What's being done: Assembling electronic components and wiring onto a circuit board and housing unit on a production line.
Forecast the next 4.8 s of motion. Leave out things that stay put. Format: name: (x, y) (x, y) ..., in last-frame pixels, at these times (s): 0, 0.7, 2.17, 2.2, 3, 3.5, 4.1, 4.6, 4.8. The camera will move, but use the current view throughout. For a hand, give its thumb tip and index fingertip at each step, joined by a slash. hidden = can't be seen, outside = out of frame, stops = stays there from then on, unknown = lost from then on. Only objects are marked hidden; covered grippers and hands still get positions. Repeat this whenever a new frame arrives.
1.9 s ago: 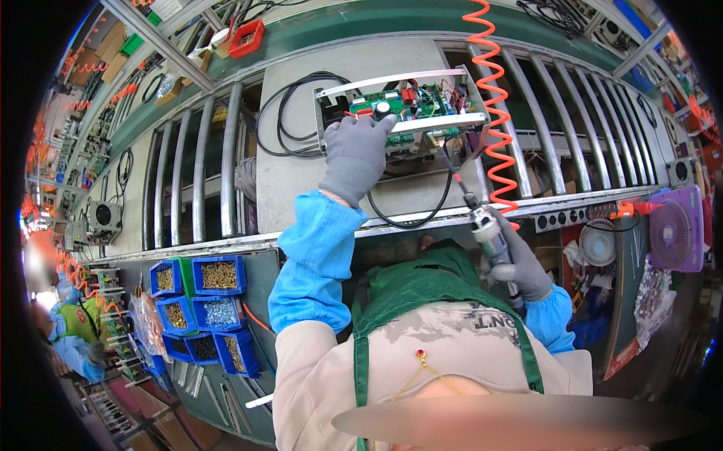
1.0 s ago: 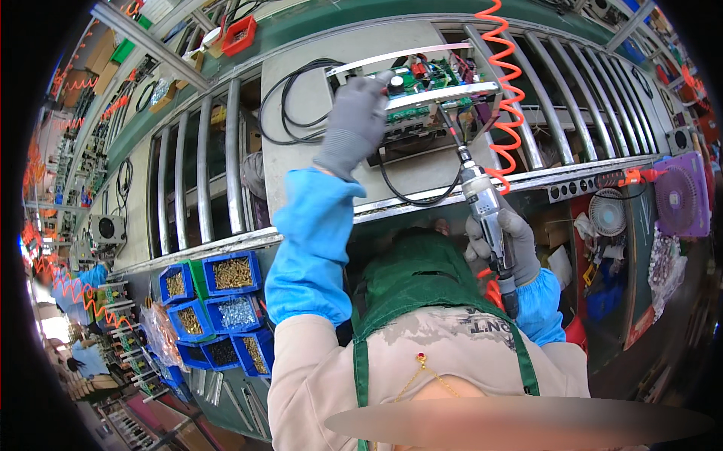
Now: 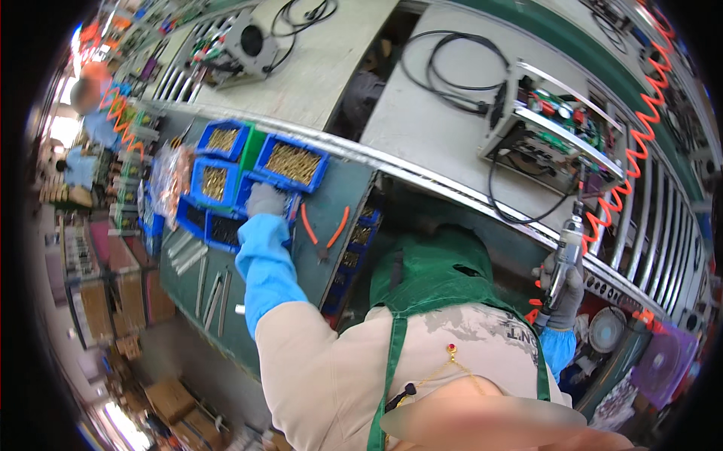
pneumatic screwdriver with orange coiled hose: (568, 248) (564, 249) (561, 249) (561, 249) (553, 245) (550, 244) (561, 245) (516, 244) (474, 249)
left hand: (278, 193)/(268, 188) (433, 117)/(442, 102) (565, 133)/(565, 132) (565, 132)/(565, 132) (563, 145)/(569, 139) (561, 146)/(593, 127) (300, 155)/(298, 160) (291, 144)/(285, 137) (369, 143)/(372, 132)
right hand: (573, 269)/(566, 238) (568, 272)/(569, 229) (554, 273)/(565, 229) (554, 273)/(566, 228) (541, 266)/(561, 226) (539, 264)/(560, 225) (559, 261)/(578, 228) (517, 280)/(533, 225) (474, 291)/(476, 225)

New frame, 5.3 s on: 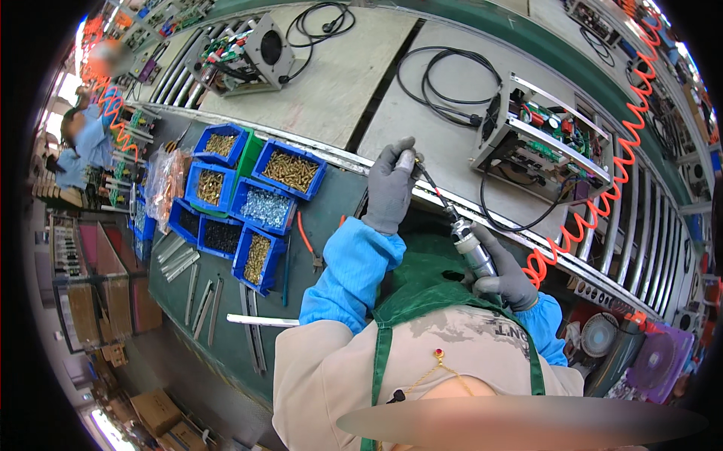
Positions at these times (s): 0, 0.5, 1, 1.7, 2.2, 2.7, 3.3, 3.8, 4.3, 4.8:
pneumatic screwdriver with orange coiled hose: (472, 250) (482, 241) (512, 257) (516, 245) (499, 230) (503, 234) (499, 228) stops
brass screw: (418, 158) (426, 146) (490, 148) (526, 143) (529, 141) hidden hidden hidden hidden hidden
left hand: (409, 154)/(412, 140) (272, 203)/(268, 202) (271, 176)/(268, 169) (470, 126)/(474, 122) (477, 137)/(483, 135) (480, 131)/(486, 123) (518, 116)/(534, 109) (520, 124)/(534, 120) (517, 133)/(533, 123) (523, 127)/(533, 125)
right hand: (476, 288)/(469, 229) (485, 272)/(480, 212) (506, 295)/(516, 234) (502, 269)/(524, 224) (489, 248)/(513, 208) (492, 249)/(518, 209) (487, 249)/(513, 211) (494, 249)/(516, 211) stops

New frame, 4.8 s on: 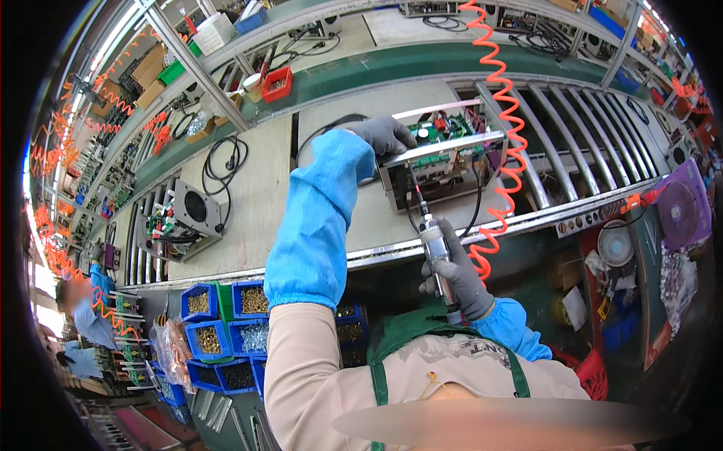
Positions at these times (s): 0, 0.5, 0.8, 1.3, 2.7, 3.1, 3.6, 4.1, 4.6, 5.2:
pneumatic screwdriver with orange coiled hose: (435, 246) (436, 246) (436, 247) (433, 246) (529, 263) (553, 170) (488, 184) (473, 162) (478, 167) (546, 94)
left hand: (404, 154)/(413, 145) (404, 152)/(412, 146) (399, 159)/(409, 146) (399, 164)/(409, 147) (459, 220)/(468, 183) (521, 222)/(516, 205) (469, 209)/(453, 187) (244, 378)/(250, 379) (250, 375)/(247, 379) (299, 310)/(294, 311)
right hand: (435, 265)/(441, 222) (435, 270)/(440, 223) (433, 270)/(439, 222) (434, 266)/(439, 221) (537, 286)/(529, 257) (570, 167)/(588, 141) (474, 212)/(462, 193) (455, 196)/(447, 175) (460, 186)/(457, 162) (555, 103)/(542, 70)

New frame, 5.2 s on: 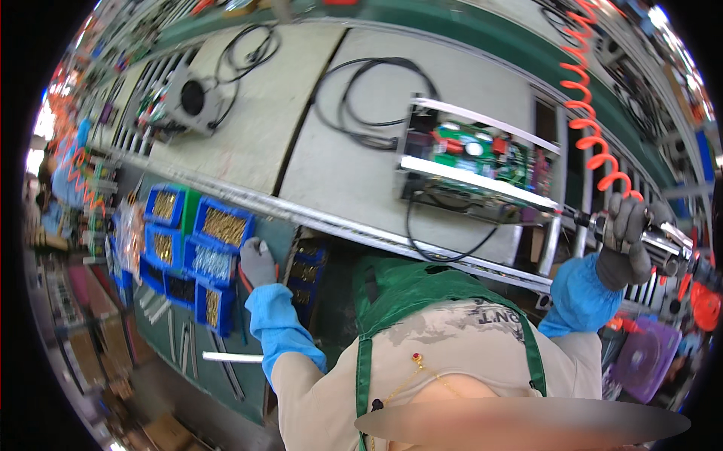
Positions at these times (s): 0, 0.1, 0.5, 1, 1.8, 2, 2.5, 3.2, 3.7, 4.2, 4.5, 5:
pneumatic screwdriver with orange coiled hose: (635, 235) (654, 244) (678, 240) (675, 218) (661, 195) (660, 193) (659, 190) (661, 193) (661, 199) (654, 197) (658, 195) (663, 180)
small black screw: hidden hidden hidden (560, 177) (576, 157) (578, 155) (580, 156) (586, 161) (588, 168) (582, 169) (582, 163) (593, 152)
short yellow-green ground wire with ring terminal: hidden hidden hidden hidden hidden hidden hidden hidden hidden (512, 150) (540, 131) (555, 149)
left hand: (260, 244)/(255, 242) (263, 243)/(257, 240) (342, 187)/(340, 170) (553, 177)/(550, 158) (492, 165)/(493, 153) (491, 166)/(489, 159) (493, 173)/(504, 170) (491, 157)/(497, 153) (486, 164)/(494, 165) (488, 142)/(490, 139) (519, 135)/(515, 133) (537, 151)/(537, 146)
right hand: (633, 251)/(653, 210) (652, 260)/(674, 225) (685, 264)/(703, 239) (684, 238)/(698, 204) (678, 216)/(686, 180) (675, 209)/(682, 176) (670, 201)/(677, 166) (670, 201)/(676, 166) (668, 207)/(675, 176) (665, 204)/(671, 168) (667, 201)/(674, 167) (663, 179)/(669, 141)

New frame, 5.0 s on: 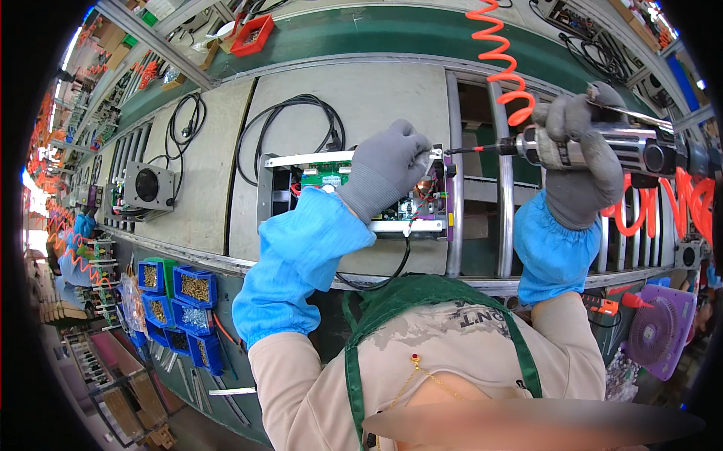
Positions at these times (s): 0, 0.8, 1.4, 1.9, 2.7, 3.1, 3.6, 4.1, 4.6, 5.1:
pneumatic screwdriver with orange coiled hose: (593, 149) (540, 115) (509, 62) (506, 73) (592, 127) (613, 210) (616, 245) (612, 260) (633, 249) (620, 242)
small black screw: (447, 152) (427, 151) (430, 154) hidden hidden hidden hidden hidden hidden hidden
small black screw: hidden hidden hidden hidden hidden hidden (436, 232) (439, 238) (471, 238) (494, 251)
short yellow-green ground wire with ring terminal: (432, 153) (426, 157) (430, 158) hidden hidden (412, 158) stops
black power cord end with yellow-green lead: (407, 253) (407, 253) (407, 253) hidden hidden hidden hidden hidden (416, 239) (419, 244)
left hand: (424, 158)/(424, 151) (423, 158)/(426, 150) (425, 158)/(426, 150) (430, 159)/(433, 148) (227, 297)/(224, 297) (345, 235)/(351, 214) (415, 240)/(426, 217) (424, 250)/(428, 227) (422, 239)/(413, 235) (420, 249)/(423, 247)
right hand: (593, 147)/(592, 79) (502, 100)/(474, 62) (456, 82)/(448, 42) (475, 73)/(459, 46) (598, 107)/(586, 91) (667, 239)/(671, 122) (652, 264)/(667, 165) (649, 276)/(673, 191) (665, 268)/(678, 198) (633, 249)/(641, 180)

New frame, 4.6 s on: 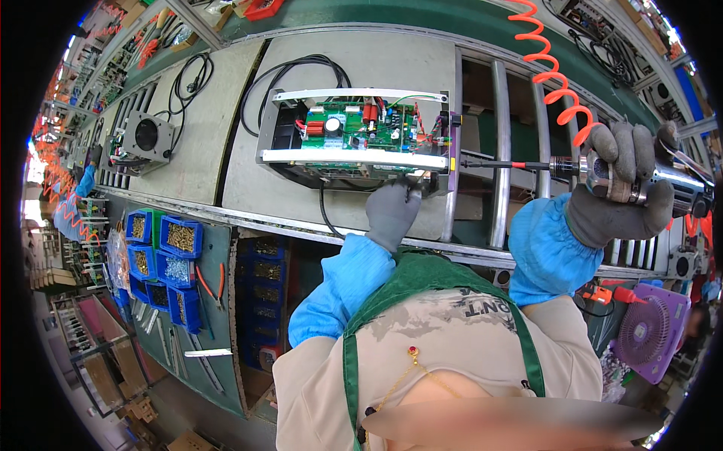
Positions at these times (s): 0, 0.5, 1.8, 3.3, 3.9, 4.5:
pneumatic screwdriver with orange coiled hose: (633, 182) (619, 175) (488, 138) (573, 148) (539, 109) (543, 116)
small black screw: (464, 163) (488, 178) hidden (428, 141) (407, 134) (407, 135)
black power cord end with yellow-green lead: (409, 192) (410, 191) (432, 159) (397, 192) (417, 206) (417, 206)
left hand: (415, 195)/(406, 192) (412, 200)/(415, 200) (435, 168)/(428, 153) (436, 153)/(450, 147) (442, 169)/(464, 132) (433, 179)/(461, 147)
right hand: (669, 202)/(671, 129) (633, 183)/(632, 113) (472, 183)/(452, 140) (546, 156)/(567, 67) (471, 148)/(478, 62) (471, 157)/(481, 69)

